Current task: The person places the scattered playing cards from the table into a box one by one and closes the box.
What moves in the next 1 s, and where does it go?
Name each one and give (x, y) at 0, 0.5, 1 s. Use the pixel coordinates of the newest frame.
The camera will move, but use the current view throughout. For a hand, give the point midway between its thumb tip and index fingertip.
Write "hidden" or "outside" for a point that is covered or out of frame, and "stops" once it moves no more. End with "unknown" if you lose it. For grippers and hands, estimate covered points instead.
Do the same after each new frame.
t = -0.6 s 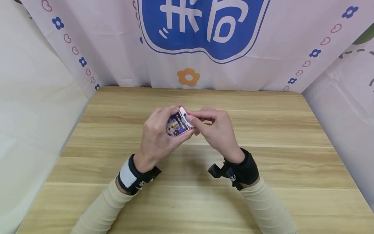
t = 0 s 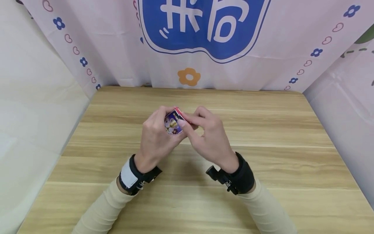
right hand: (176, 120) (178, 119) (170, 134)

